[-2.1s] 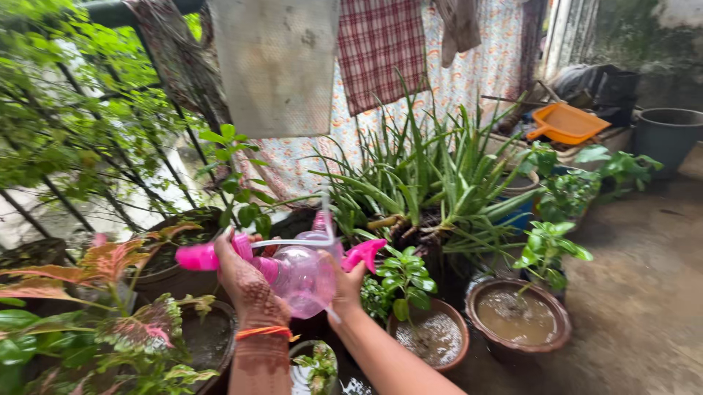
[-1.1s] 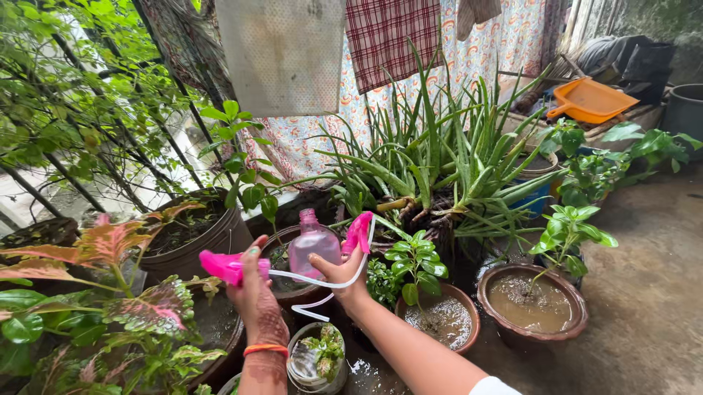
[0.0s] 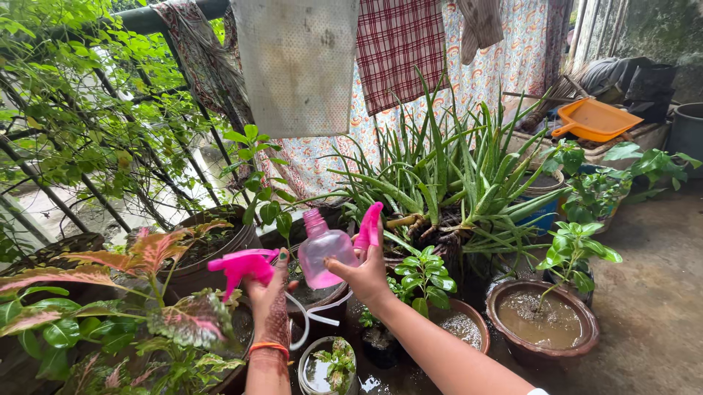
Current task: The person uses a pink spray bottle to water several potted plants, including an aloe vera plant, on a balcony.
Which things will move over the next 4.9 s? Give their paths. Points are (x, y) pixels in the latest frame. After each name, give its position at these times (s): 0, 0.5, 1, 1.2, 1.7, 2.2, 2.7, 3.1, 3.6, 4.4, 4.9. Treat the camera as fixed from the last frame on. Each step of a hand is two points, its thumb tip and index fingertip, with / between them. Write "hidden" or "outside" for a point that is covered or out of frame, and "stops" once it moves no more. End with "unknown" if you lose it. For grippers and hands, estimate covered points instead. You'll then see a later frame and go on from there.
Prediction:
translucent pink bottle: (325, 253) (306, 268) (302, 274) (300, 276) (296, 298) (296, 312) (309, 311) (336, 316) (350, 335) (382, 343) (351, 342)
pink spray head with tube: (244, 267) (250, 267) (245, 261) (242, 264) (240, 267) (242, 270) (269, 263) (299, 267) (317, 285) (354, 287) (319, 288)
pink spray head with tube: (369, 227) (342, 228) (338, 229) (333, 230) (311, 247) (306, 268) (356, 287) (369, 300) (390, 317) (406, 333) (374, 306)
left hand: (279, 256)/(253, 253) (295, 265)/(277, 261) (305, 267)/(268, 256) (301, 269)/(265, 256) (289, 268)/(267, 262) (275, 274)/(260, 274) (297, 274)/(278, 269) (325, 280)/(306, 272) (341, 299)/(322, 292) (379, 304)/(354, 294) (345, 303)/(316, 293)
right hand: (327, 264)/(375, 213) (305, 281)/(340, 217) (310, 282)/(337, 213) (309, 282)/(334, 216) (300, 307)/(309, 222) (301, 325)/(307, 245) (369, 294)/(361, 263) (387, 300)/(365, 261) (411, 328)/(371, 310) (418, 342)/(434, 308) (378, 315)/(392, 297)

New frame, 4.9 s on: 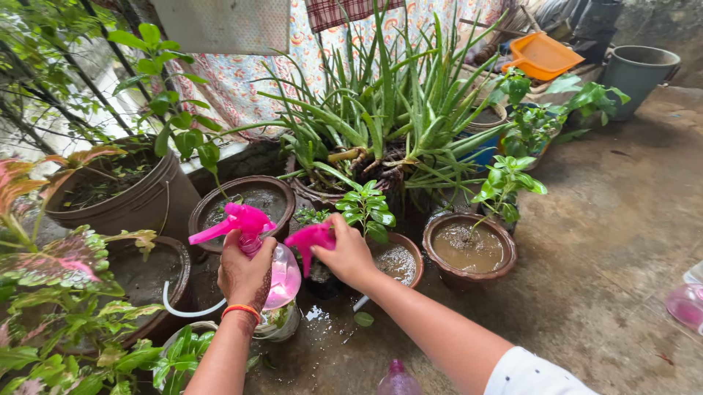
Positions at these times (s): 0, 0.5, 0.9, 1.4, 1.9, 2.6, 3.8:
translucent pink bottle: (398, 381) (398, 381) (398, 381) (398, 381) (392, 385) (357, 316) (232, 278)
translucent pink bottle: (281, 275) (302, 285) (319, 289) (330, 299) (336, 304) (299, 284) (132, 283)
pink spray head with tube: (244, 222) (275, 230) (299, 233) (313, 241) (320, 244) (271, 227) (206, 211)
pink spray head with tube: (311, 239) (363, 295) (379, 328) (371, 329) stops
left hand: (273, 237)/(241, 227) (298, 249)/(273, 237) (319, 254)/(292, 239) (333, 263)/(311, 248) (341, 268)/(316, 251) (297, 247)/(274, 236) (217, 238)/(191, 216)
right hand: (311, 248)/(326, 229) (369, 302)/(374, 286) (385, 321)/(390, 300) (364, 387)/(405, 343) outside/(393, 359) (345, 312)/(355, 291) (265, 292)/(268, 239)

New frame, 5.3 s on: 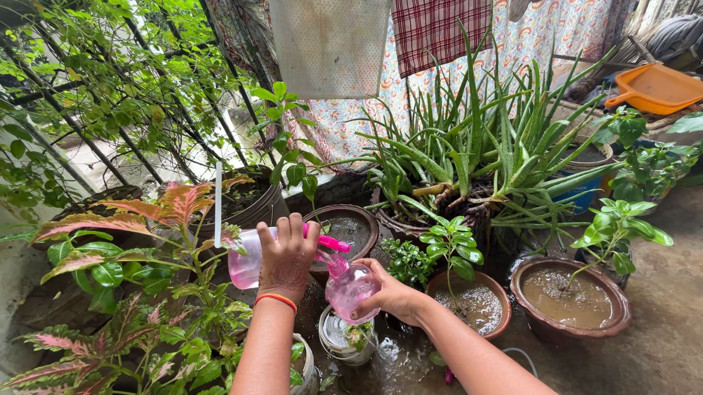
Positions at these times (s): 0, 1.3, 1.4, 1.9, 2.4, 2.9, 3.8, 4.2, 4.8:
translucent pink bottle: (351, 292) (350, 289) (350, 289) (352, 290) (352, 291) (352, 290) (355, 282) (357, 276) (360, 268)
translucent pink bottle: (248, 259) (256, 249) (257, 248) (259, 247) (256, 244) (260, 240) (247, 262) (312, 258) (314, 276)
pink spray head with tube: (319, 237) (326, 236) (326, 236) (328, 238) (326, 236) (331, 236) (299, 214) (287, 204) (286, 222)
left hand: (304, 237)/(305, 228) (311, 234)/(310, 228) (312, 233)/(312, 227) (312, 233)/(311, 227) (309, 232)/(309, 224) (312, 231)/(313, 223) (298, 225)/(292, 212) (308, 218)/(286, 212) (310, 230)/(292, 237)
right hand: (358, 317)/(352, 263) (357, 316)/(350, 263) (356, 317)/(350, 263) (358, 318)/(350, 264) (359, 317)/(352, 265) (359, 316)/(352, 265) (362, 309)/(356, 259) (363, 303)/(359, 252) (363, 295)/(362, 246)

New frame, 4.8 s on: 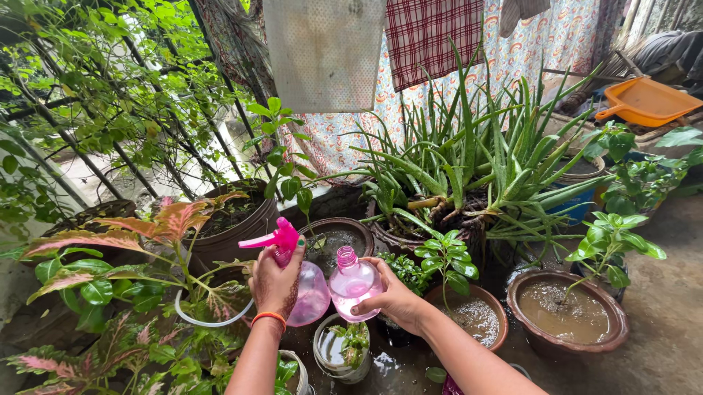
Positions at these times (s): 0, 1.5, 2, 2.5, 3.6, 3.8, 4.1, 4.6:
translucent pink bottle: (355, 285) (365, 301) (366, 325) (371, 336) (363, 320) (361, 315) (358, 310) (354, 295)
translucent pink bottle: (309, 293) (337, 345) (346, 375) (362, 390) hidden hidden hidden hidden
pink spray head with tube: (280, 238) (309, 290) (321, 320) (336, 347) (258, 266) (235, 247) (233, 247) (220, 247)
left hand: (305, 246)/(286, 252) (338, 297)/(317, 293) (340, 327)/(325, 322) (355, 351)/(338, 339) (265, 258)/(277, 259) (242, 236)/(254, 239) (235, 229)/(252, 233) (228, 227)/(240, 239)
right hand: (357, 312)/(357, 261) (369, 326)/(373, 278) (373, 347)/(370, 301) (377, 355)/(376, 312) (367, 340)/(367, 293) (366, 337)/(365, 290) (361, 333)/(362, 285) (351, 319)/(364, 271)

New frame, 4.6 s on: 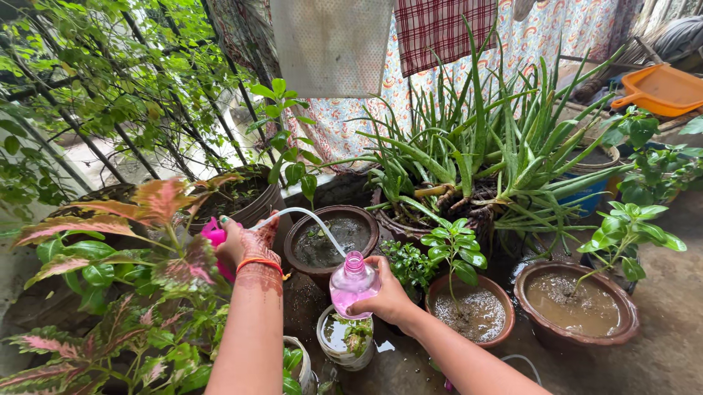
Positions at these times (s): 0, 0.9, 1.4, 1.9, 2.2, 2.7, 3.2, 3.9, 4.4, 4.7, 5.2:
translucent pink bottle: (354, 287) (349, 288) (351, 277) (346, 292) (340, 286) (315, 273) (311, 270) (305, 262) (325, 242) (325, 246) (305, 253)
pink spray head with tube: (216, 237) (220, 222) (293, 197) (288, 197) (312, 214) (285, 211) (287, 201) (273, 201) (286, 191) (267, 205) (265, 192)
left hand: (224, 217)/(237, 229) (244, 200)/(254, 214) (324, 204)/(312, 204) (316, 205)/(307, 210) (339, 233)/(324, 234) (309, 233)/(309, 224) (309, 225)/(308, 216) (276, 231)/(275, 221) (298, 207)/(274, 228) (303, 204)/(287, 218) (271, 208)/(275, 207)
right hand: (350, 312)/(365, 263) (346, 316)/(360, 264) (346, 300)/(363, 251) (346, 314)/(358, 263) (340, 311)/(355, 261) (314, 297)/(328, 244) (306, 287)/(318, 237) (305, 285)/(309, 238) (307, 260)/(337, 230) (309, 252)/(331, 229) (290, 272)/(318, 227)

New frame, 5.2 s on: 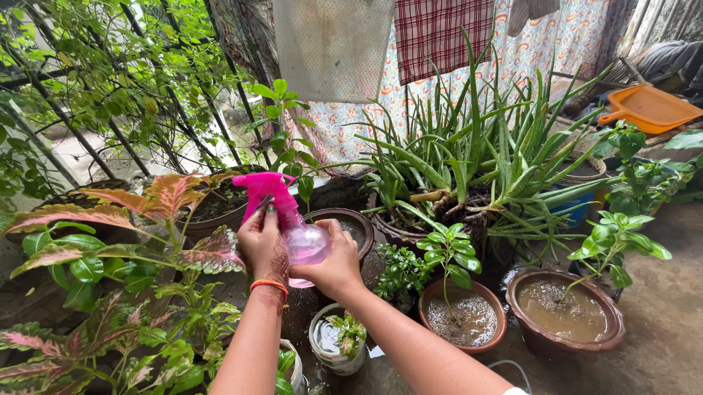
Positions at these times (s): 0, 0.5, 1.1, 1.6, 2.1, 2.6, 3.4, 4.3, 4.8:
translucent pink bottle: (305, 251) (302, 275) (307, 265) (313, 251) (322, 247) (323, 247) (314, 255) (323, 248) (323, 251)
pink spray head with tube: (267, 189) (253, 211) (272, 195) (274, 182) (268, 192) (273, 189) (263, 197) (286, 181) (270, 193)
left hand: (272, 205)/(276, 204) (296, 207)/(290, 220) (298, 216)/(305, 218) (271, 224)/(278, 226) (301, 196)/(278, 208) (297, 197)/(288, 207) (283, 200)/(289, 208) (303, 207)/(242, 208) (314, 214)/(272, 215)
right hand: (290, 270)/(319, 225) (290, 296)/(305, 246) (297, 281)/(313, 236) (301, 267)/(321, 226) (303, 269)/(326, 222) (299, 269)/(330, 220) (304, 278)/(322, 225) (307, 267)/(327, 223) (301, 269)/(324, 227)

